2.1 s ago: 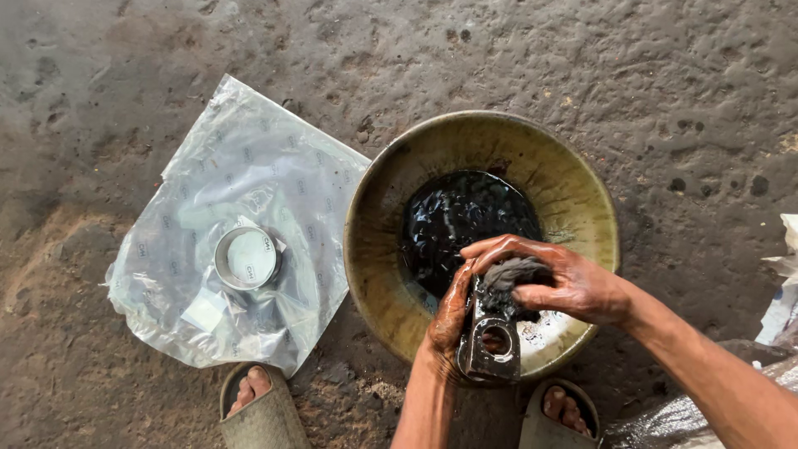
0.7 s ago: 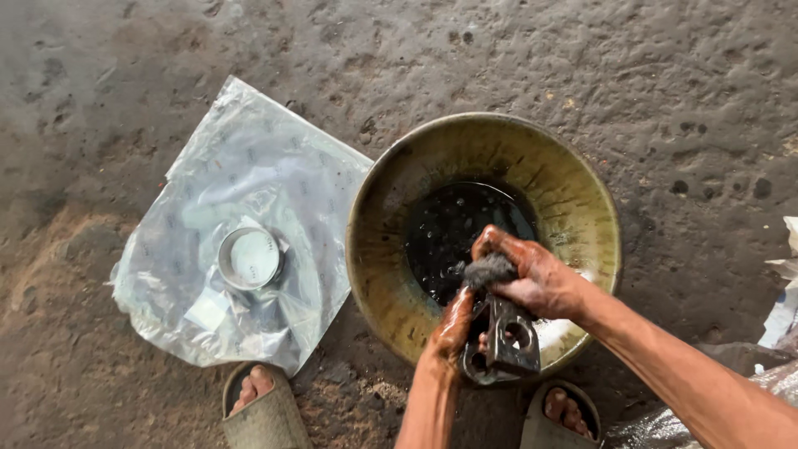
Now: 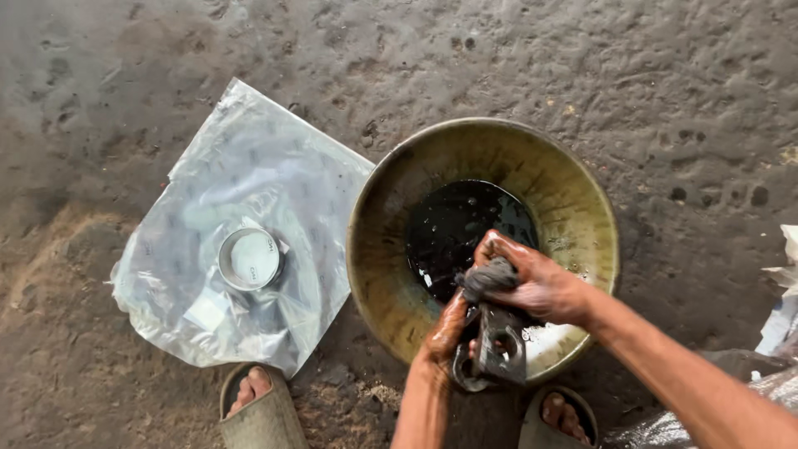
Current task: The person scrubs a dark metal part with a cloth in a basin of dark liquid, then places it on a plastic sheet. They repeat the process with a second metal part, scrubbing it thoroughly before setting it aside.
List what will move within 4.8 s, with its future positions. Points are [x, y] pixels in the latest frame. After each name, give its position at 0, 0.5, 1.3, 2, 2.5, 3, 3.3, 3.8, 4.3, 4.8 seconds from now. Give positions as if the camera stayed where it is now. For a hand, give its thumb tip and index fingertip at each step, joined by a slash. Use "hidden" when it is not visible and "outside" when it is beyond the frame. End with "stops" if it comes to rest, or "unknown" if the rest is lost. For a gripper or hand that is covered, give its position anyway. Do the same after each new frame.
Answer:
dark forked metal bracket: [491, 342] [486, 342] [473, 328] [471, 324] [481, 300] [499, 281] [511, 270] [524, 258] [526, 257] [511, 253]
dark scrubbing cloth: [490, 279] [505, 285] [513, 216] [497, 242] [579, 220] [586, 250] [559, 272] [596, 281] [569, 287] [552, 260]
left hand: [471, 279]/[504, 296] [476, 280]/[502, 281] [463, 272]/[503, 295] [450, 268]/[482, 287] [447, 253]/[473, 253] [446, 241]/[494, 258] [458, 237]/[511, 248] [473, 232]/[516, 233] [479, 236]/[516, 228] [484, 228]/[504, 222]
right hand: [488, 301]/[488, 277] [494, 307]/[493, 278] [501, 202]/[504, 186] [512, 252]/[500, 228] [632, 208]/[562, 194] [582, 244]/[553, 211] [553, 269]/[526, 231] [554, 255]/[550, 244] [553, 223]/[539, 224] [528, 211]/[529, 215]

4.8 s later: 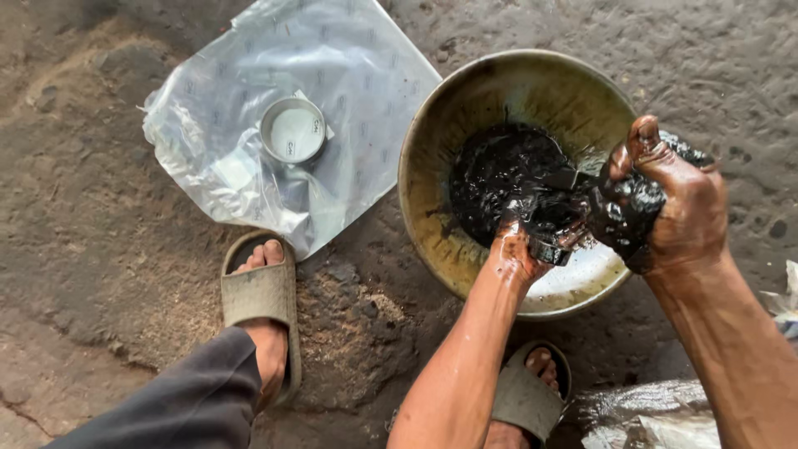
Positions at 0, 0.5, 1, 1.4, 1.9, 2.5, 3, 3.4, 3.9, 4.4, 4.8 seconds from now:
dark forked metal bracket: [555, 215] [553, 202] [581, 171] [635, 162] [639, 191] [623, 225] [598, 229] [583, 241] [563, 227] [558, 235] [590, 248]
dark scrubbing cloth: [627, 210] [674, 203] [618, 215] [710, 213] [648, 246] [579, 272] [637, 264] [557, 264] [614, 284] [578, 247] [624, 224]
left hand: [536, 184]/[559, 183] [505, 182]/[529, 184] [501, 156]/[493, 131] [572, 141]/[546, 138] [565, 157]/[536, 167] [526, 165]/[527, 176] [522, 184]/[552, 192] [516, 187]/[550, 201] [510, 189]/[544, 195] [539, 219]/[578, 216] [584, 235]/[620, 242]
right hand: [627, 152]/[615, 163] [724, 157]/[666, 177] [606, 202]/[621, 188] [685, 207]/[691, 182] [603, 245]/[605, 222] [558, 275]/[554, 255] [590, 250]/[602, 234] [537, 255]/[533, 245] [607, 257]/[586, 254] [562, 248]/[567, 225] [631, 231]/[616, 210]

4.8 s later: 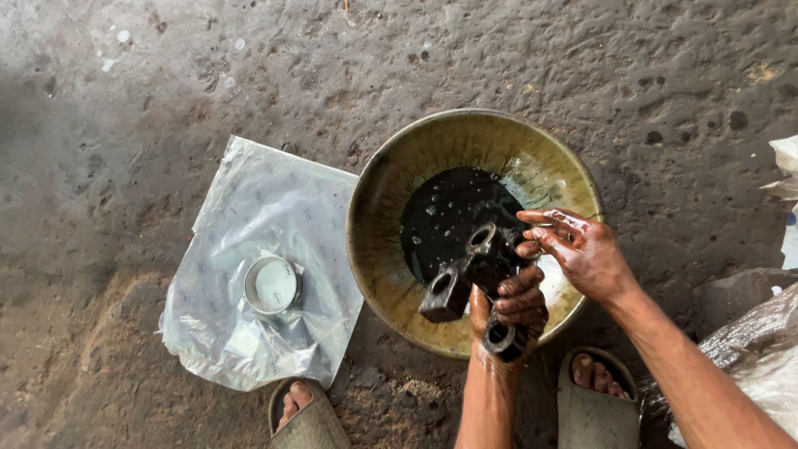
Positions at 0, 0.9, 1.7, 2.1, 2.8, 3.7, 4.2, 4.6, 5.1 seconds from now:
dark forked metal bracket: [474, 282] [483, 270] [286, 224] [319, 159] stops
dark scrubbing cloth: [514, 234] [526, 252] [499, 187] stops
large frayed woven sack: [754, 355] [754, 355] [754, 355] [754, 355] [754, 355] outside outside outside outside
left hand: [484, 264]/[515, 254] [444, 231]/[504, 247] [242, 214]/[267, 219] [254, 204]/[253, 219] [745, 341]/outside outside outside outside outside
right hand: [538, 230]/[522, 217] [558, 238]/[535, 234] [533, 252]/[519, 249] [543, 260]/[528, 245] outside outside [796, 443]/outside outside outside

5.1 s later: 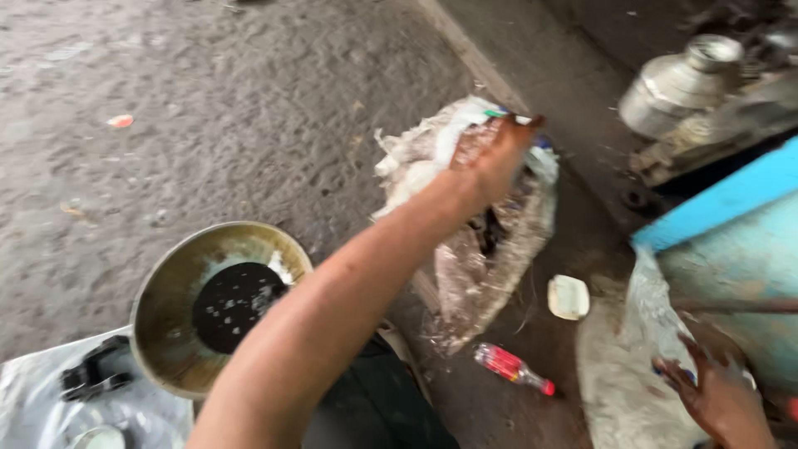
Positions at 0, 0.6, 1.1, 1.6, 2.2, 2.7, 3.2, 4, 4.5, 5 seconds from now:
large frayed woven sack: [493, 231] [521, 229] [559, 217] [535, 242] [523, 228] [534, 247] [539, 258] [545, 263] [565, 274] [585, 266]
white printed sack piece: [636, 362] [569, 368] [569, 368] [569, 368] [569, 368] hidden hidden hidden hidden hidden
left hand: [531, 141]/[521, 118] [412, 188]/[406, 159] [470, 181]/[465, 167] [480, 118]/[473, 94] [476, 130]/[470, 95] [473, 121]/[481, 96] [467, 113]/[475, 67] [452, 96]/[454, 71] [481, 91]/[478, 85] [489, 81]/[485, 72]
right hand: [645, 305]/[670, 291] [631, 288]/[623, 256] [705, 297]/[706, 264] [596, 207]/[615, 178] [442, 251]/[442, 228] [497, 186]/[492, 177] [500, 192]/[513, 179] [511, 184]/[517, 171] [533, 179]/[539, 172] [535, 178]/[540, 174]

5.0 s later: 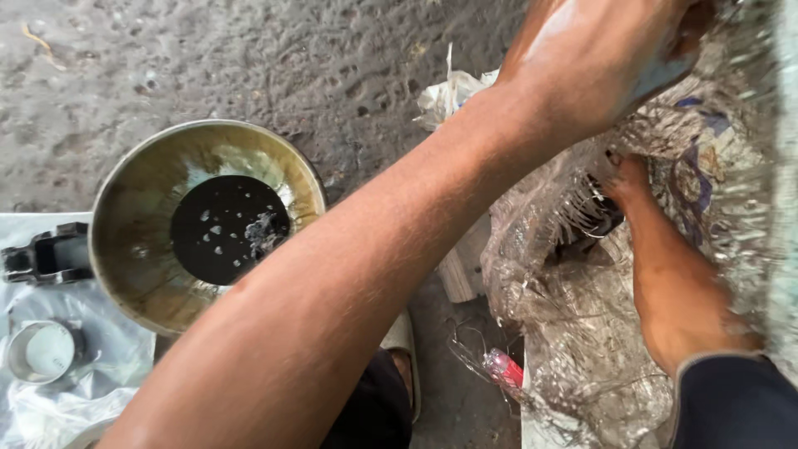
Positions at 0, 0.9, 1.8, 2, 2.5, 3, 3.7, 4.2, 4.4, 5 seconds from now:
dark scrubbing cloth: [264, 233] hidden [272, 235] [269, 241] [215, 229] [247, 230] [242, 241] [227, 240] [235, 246] [223, 245]
shiny metal ring: hidden [604, 339] [110, 241] [138, 237] [177, 231] [172, 236] [165, 244] [179, 247] [174, 243] [185, 249]
large frayed woven sack: [605, 274] [347, 220] stops
left hand: [690, 36]/[696, 17] outside/[66, 247] [94, 246]/[110, 227] [103, 234]/[131, 221] [138, 225]/[191, 222] [133, 223]/[183, 247] [104, 243]/[148, 241] [119, 242]/[154, 239] [121, 248]/[156, 248] [131, 261]/[160, 254]
right hand: [596, 162]/[601, 157] [444, 120]/[428, 114] [255, 276]/[238, 253] [251, 262]/[233, 253] [180, 215]/[163, 210] [194, 213]/[199, 220] [194, 207]/[189, 217] [175, 224]/[200, 222] [198, 215]/[206, 223] [178, 213]/[192, 225]

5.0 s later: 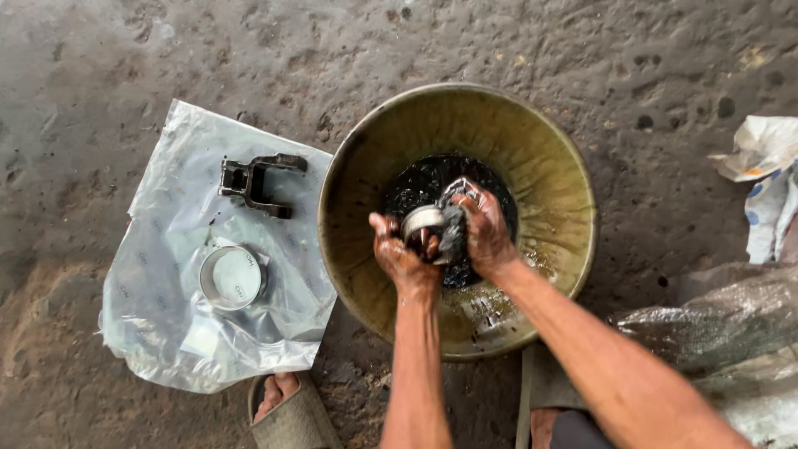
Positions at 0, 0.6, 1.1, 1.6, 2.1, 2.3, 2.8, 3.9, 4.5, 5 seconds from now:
dark scrubbing cloth: [453, 232] [467, 216] [446, 226] [464, 222] [472, 216] [480, 224] [466, 229] [472, 213] [446, 233] [446, 239]
shiny metal ring: [426, 231] [442, 225] [435, 235] [442, 233] [439, 226] [449, 229] [433, 236] [444, 224] [444, 232] [450, 236]
left hand: [367, 223]/[397, 225] [381, 209]/[409, 209] [397, 191]/[416, 203] [406, 208]/[428, 220] [380, 224]/[403, 228] [397, 211]/[413, 219] [387, 220]/[407, 226] [403, 216]/[435, 212] [398, 218]/[424, 234] [399, 223]/[426, 251]
right hand: [454, 200]/[452, 213] [461, 192]/[456, 199] [448, 201]/[447, 200] [460, 202]/[456, 203] [481, 187]/[465, 192] [477, 189]/[465, 199] [475, 186]/[457, 192] [450, 214]/[449, 191] [401, 184]/[427, 217] [407, 218]/[422, 223]

